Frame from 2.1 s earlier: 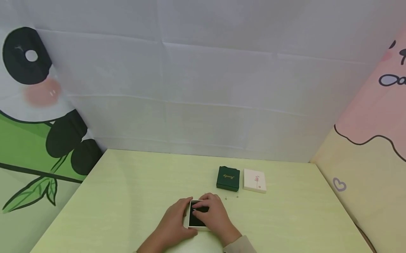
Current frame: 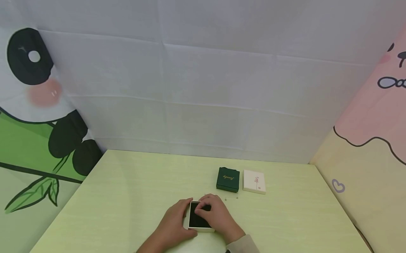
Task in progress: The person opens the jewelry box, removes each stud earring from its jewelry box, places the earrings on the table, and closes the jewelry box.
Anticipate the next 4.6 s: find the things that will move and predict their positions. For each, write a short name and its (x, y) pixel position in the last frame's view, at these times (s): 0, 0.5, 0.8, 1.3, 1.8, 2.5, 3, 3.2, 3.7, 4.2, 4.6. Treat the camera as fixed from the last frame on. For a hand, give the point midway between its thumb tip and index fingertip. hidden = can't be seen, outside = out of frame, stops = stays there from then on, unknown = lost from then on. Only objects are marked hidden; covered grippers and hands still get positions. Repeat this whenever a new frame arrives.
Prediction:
small silver stud earring: (195, 212) (199, 209) (200, 207) (201, 199) (195, 191) (196, 194) stops
right hand: (190, 210) (194, 207) (194, 206) (196, 198) (191, 190) (192, 193) (192, 194) (191, 193) (197, 184) (221, 171) (243, 170)

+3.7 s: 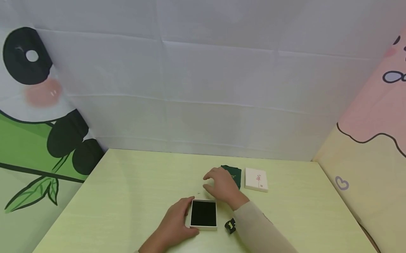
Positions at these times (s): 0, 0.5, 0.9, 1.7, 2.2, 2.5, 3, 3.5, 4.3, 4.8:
white jewelry box lid with pink flower print: (256, 179) (256, 179) (256, 179) (255, 172) (255, 172) (255, 173) (257, 172) (252, 171) (215, 196) (205, 207)
right hand: (199, 182) (223, 169) (245, 168) (243, 169) (242, 173) (242, 174) (244, 174) (238, 173) (206, 196) (196, 207)

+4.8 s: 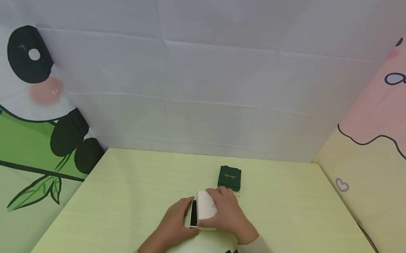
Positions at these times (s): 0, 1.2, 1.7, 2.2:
white jewelry box lid with pink flower print: (207, 206) (201, 211) stops

